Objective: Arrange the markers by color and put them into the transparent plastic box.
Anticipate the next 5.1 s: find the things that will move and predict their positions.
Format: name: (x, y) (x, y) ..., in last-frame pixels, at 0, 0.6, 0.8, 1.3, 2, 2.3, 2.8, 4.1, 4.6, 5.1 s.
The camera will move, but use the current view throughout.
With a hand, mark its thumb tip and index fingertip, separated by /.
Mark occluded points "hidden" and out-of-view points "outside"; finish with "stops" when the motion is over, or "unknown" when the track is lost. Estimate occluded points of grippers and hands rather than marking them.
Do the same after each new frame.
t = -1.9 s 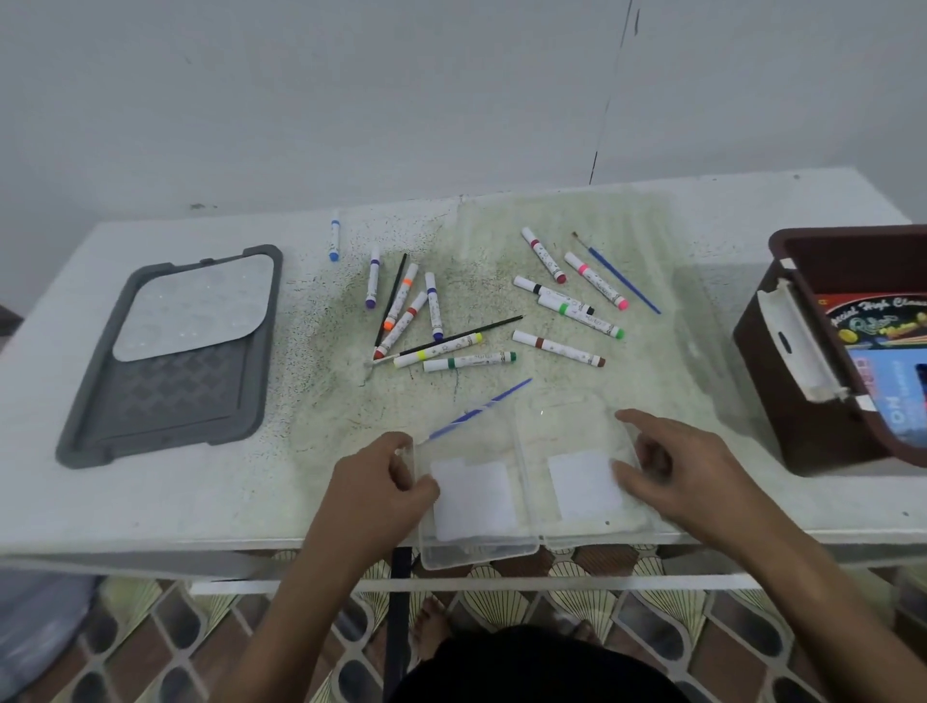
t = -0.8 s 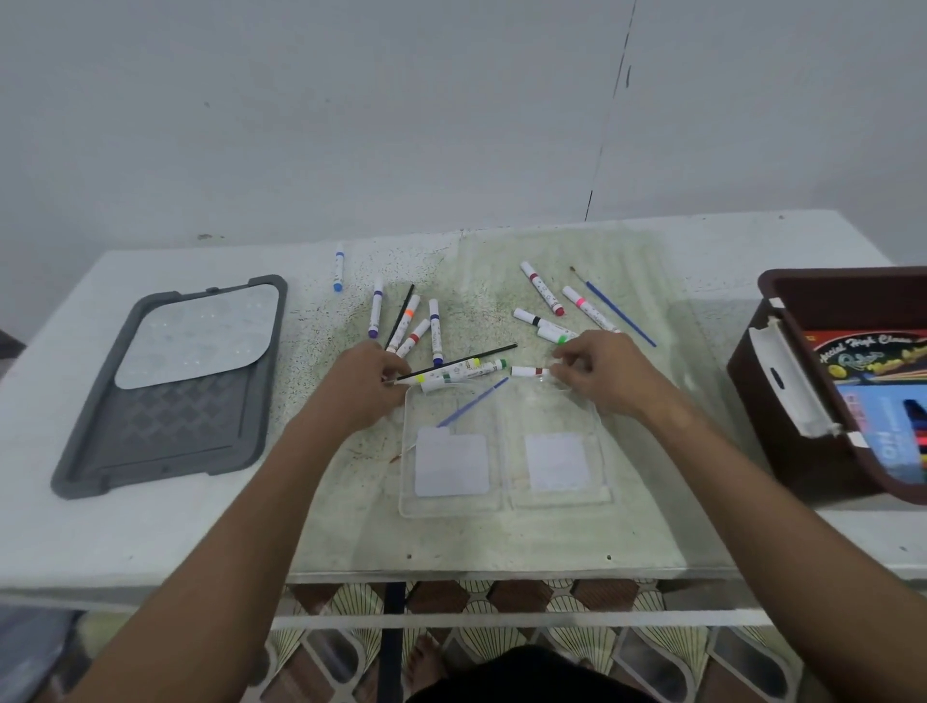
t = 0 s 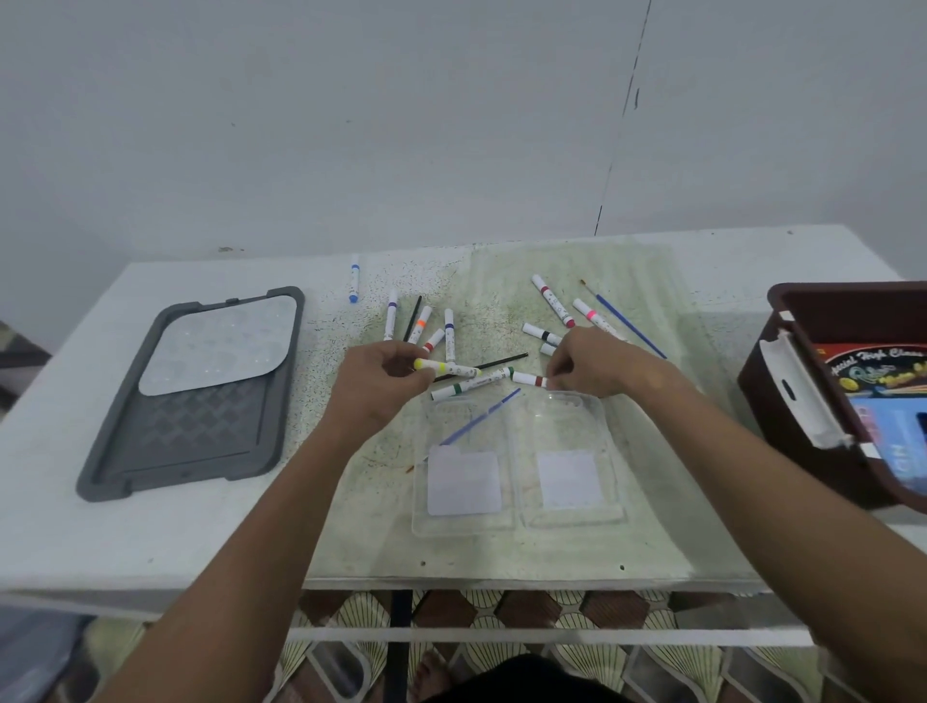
yellow marker: (446, 368) (418, 444) (420, 471) (423, 484) (424, 486) (425, 487) (419, 474) stops
brown marker: (542, 381) (468, 445) (450, 462) (433, 479) (432, 484) (433, 485) (430, 467) stops
purple marker: (391, 317) (391, 317) (391, 317) (391, 317) (391, 317) (391, 317) (391, 317) (442, 475) (451, 485) (449, 479)
dark blue marker: (449, 336) (449, 336) (449, 336) (449, 336) (449, 336) (449, 336) (449, 336) (471, 469) (467, 483) (465, 478)
left hand: (432, 371)/(431, 357) (423, 402)/(417, 377) (436, 426)/(427, 410) (428, 473)/(418, 438) (426, 481)/(425, 434) (433, 481)/(427, 431) (385, 368)/(377, 351) (454, 505)/(451, 481) (459, 490)/(459, 461) (460, 488)/(458, 444)
right hand: (549, 378)/(553, 387) (464, 435)/(469, 422) (444, 449)/(454, 430) (441, 471)/(443, 442) (436, 489)/(431, 430) (432, 488)/(431, 429) (451, 376)/(453, 359) (472, 495)/(466, 459) (468, 491)/(463, 467) (464, 493)/(456, 451)

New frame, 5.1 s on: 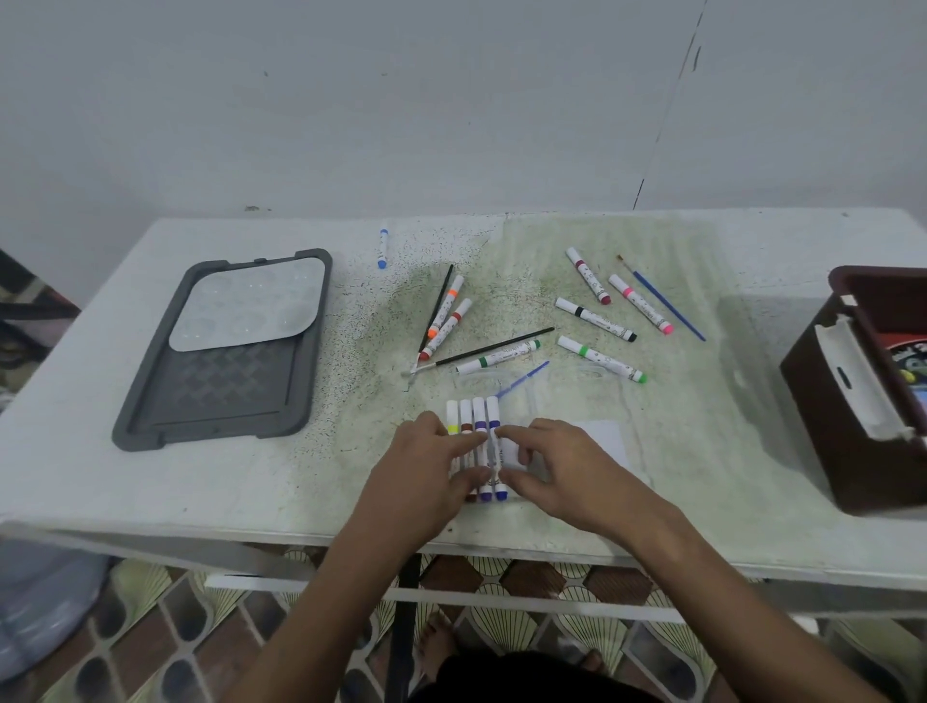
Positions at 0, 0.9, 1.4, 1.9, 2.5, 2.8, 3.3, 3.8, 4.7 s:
purple marker: (482, 449) (487, 425) stops
dark blue marker: (497, 449) (499, 430) stops
light blue marker: (382, 245) (382, 245) (382, 239) (387, 257) (476, 390) (503, 436) (517, 443) (518, 439) (535, 417)
orange marker: (445, 307) (445, 307) (445, 310) (443, 303) (544, 396) (534, 454) (529, 444) (533, 439) (548, 413)
left hand: (491, 459)/(489, 416) (392, 298)/(391, 282) (390, 251)/(389, 244) (385, 275)/(390, 269) (475, 435)/(481, 418) (510, 467)/(512, 452) (515, 460)/(513, 445) (523, 454)/(514, 403) (459, 337)/(451, 321)
right hand: (494, 464)/(486, 422) (455, 298)/(449, 283) (451, 305)/(435, 296) (452, 302)/(448, 297) (549, 406)/(545, 375) (520, 436)/(528, 406) (526, 429)/(528, 402) (525, 451)/(515, 403) (528, 355)/(521, 338)

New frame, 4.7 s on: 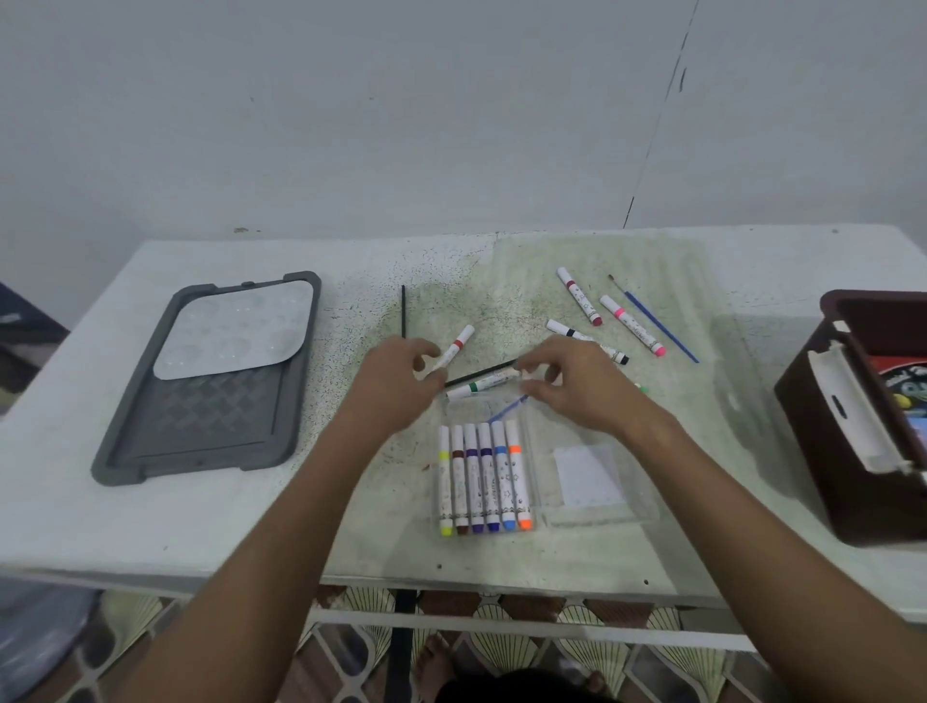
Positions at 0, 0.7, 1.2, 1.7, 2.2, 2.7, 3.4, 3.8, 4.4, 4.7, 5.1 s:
red marker: (449, 355) (444, 342) (542, 448) (557, 465) (560, 474) (561, 474) stops
dark green marker: (487, 383) (489, 372) (578, 451) (567, 465) (568, 470) stops
black marker: (588, 341) (588, 341) (588, 341) (588, 341) (588, 341) (588, 341) (588, 341) (577, 338) (558, 326) (561, 402) (579, 461)
light green marker: (634, 384) (634, 384) (634, 384) (634, 384) (634, 384) (634, 384) (634, 384) (609, 355) (639, 364) (632, 437) (616, 463)
left hand: (447, 364)/(440, 346) (440, 353)/(440, 333) (550, 460)/(545, 436) (554, 459)/(548, 459) (562, 474)/(560, 424) (564, 477)/(555, 427) (555, 332)/(557, 311) (559, 331)/(565, 320) (546, 319)/(546, 310) (544, 366)/(524, 346) (581, 407)/(566, 391)
right hand: (519, 381)/(511, 364) (509, 375)/(501, 367) (579, 472)/(582, 457) (573, 468)/(564, 442) (570, 480)/(552, 427) (567, 484)/(550, 425) (621, 366)/(613, 350) (601, 371)/(601, 356) (623, 376)/(625, 377) (611, 440)/(611, 417) (596, 462)/(596, 434)

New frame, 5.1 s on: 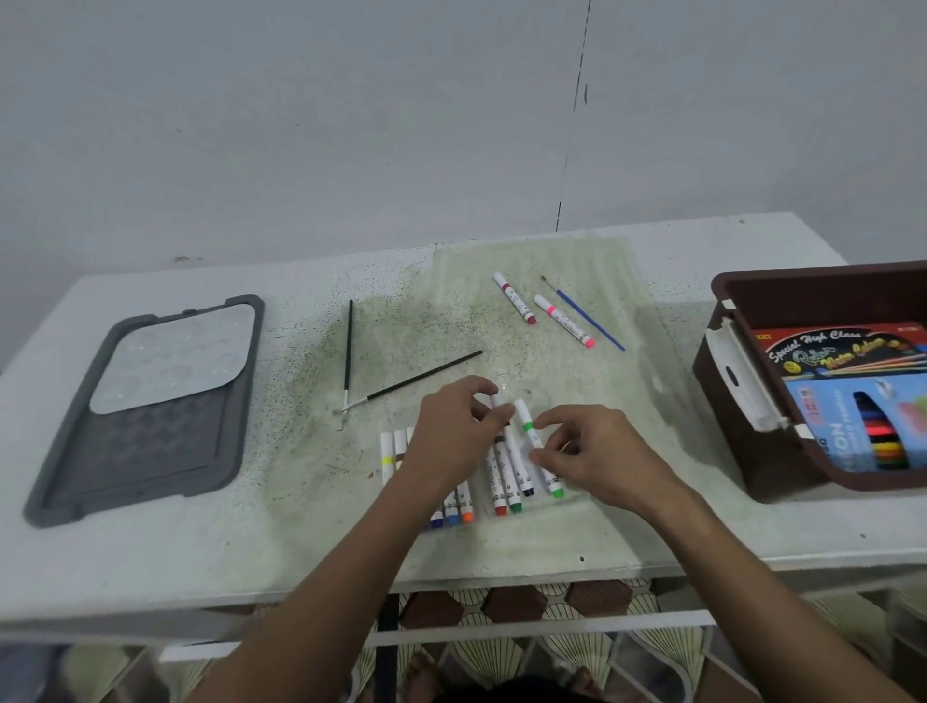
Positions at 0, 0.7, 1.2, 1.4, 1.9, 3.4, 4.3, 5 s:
crimson marker: (514, 297) (514, 297) (514, 297) (514, 297) (514, 297) (513, 399) (548, 450) (547, 452)
pink marker: (563, 320) (563, 320) (563, 320) (563, 320) (563, 320) (566, 410) (560, 449) (562, 451)
left hand: (511, 401)/(499, 387) (526, 455)/(516, 417) (532, 458)/(515, 415) (533, 460)/(518, 416) (516, 367)/(510, 345) (522, 412)/(521, 384) (553, 436)/(543, 407) (552, 449)/(545, 416)
right hand: (529, 451)/(530, 424) (532, 457)/(521, 412) (530, 463)/(518, 418) (531, 464)/(520, 417) (557, 381)/(555, 364) (561, 414)/(561, 399) (563, 447)/(552, 423) (561, 449)/(548, 421)

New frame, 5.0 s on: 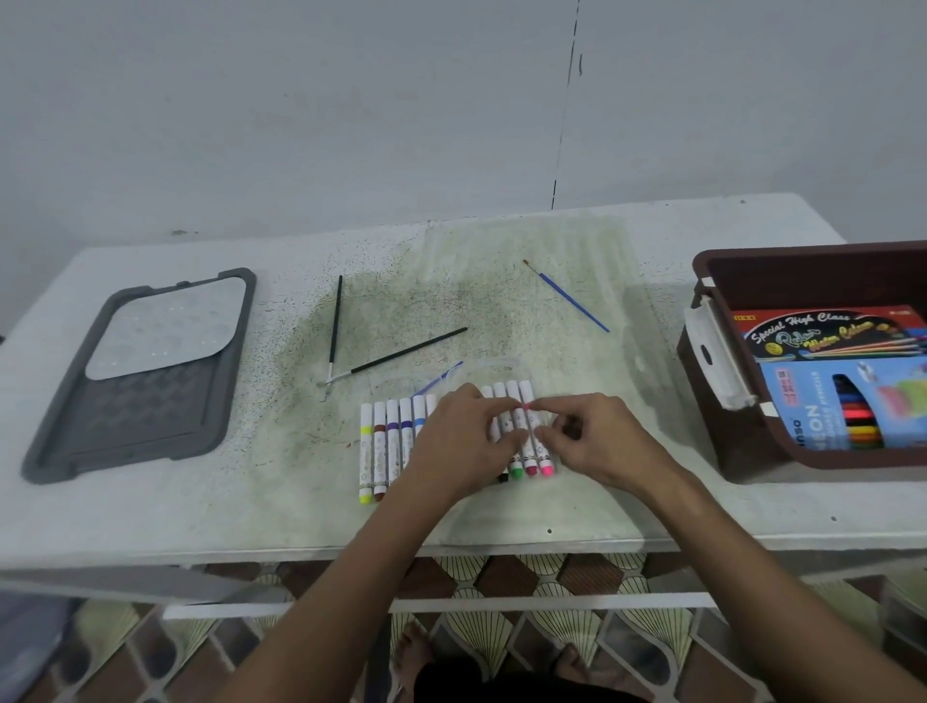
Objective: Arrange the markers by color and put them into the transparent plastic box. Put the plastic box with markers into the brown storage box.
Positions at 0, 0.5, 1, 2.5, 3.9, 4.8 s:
transparent plastic marker case: (452, 432) (447, 437) (446, 434) (473, 393) (479, 390) (881, 273)
yellow marker: (365, 452) (365, 452) (368, 410) hidden hidden hidden
brown marker: (380, 451) (380, 451) (381, 414) hidden hidden hidden
purple marker: (394, 446) (394, 446) (396, 422) hidden hidden hidden
light blue marker: (420, 420) (420, 420) (410, 450) hidden hidden hidden
orange marker: (432, 406) (432, 406) (423, 449) hidden hidden hidden
left hand: (526, 424)/(523, 392) (392, 459)/(339, 415) (395, 429)/(363, 366) (463, 456)/(454, 401) (472, 445)/(408, 357) (857, 337)/(770, 227)
right hand: (536, 425)/(525, 398) (533, 445)/(531, 390) (533, 457)/(533, 397) (520, 441)/(518, 393) (504, 429)/(521, 342) outside

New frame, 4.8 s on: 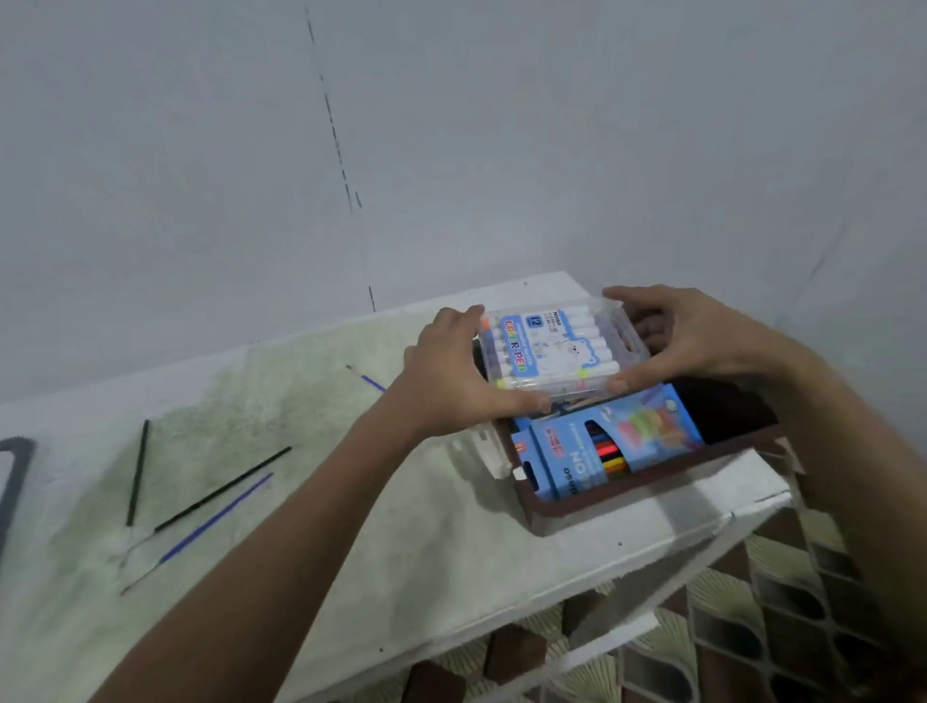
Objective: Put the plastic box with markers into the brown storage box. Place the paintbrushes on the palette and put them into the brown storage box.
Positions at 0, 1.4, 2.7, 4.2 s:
transparent plastic marker case: (558, 352) (601, 382) hidden (543, 393)
white paint palette: hidden hidden outside (185, 423)
left hand: (553, 404)/(497, 322) (533, 356)/(512, 328) outside (129, 386)/(168, 413)
right hand: (614, 395)/(586, 315) (593, 373)/(580, 313) outside (309, 344)/(295, 369)

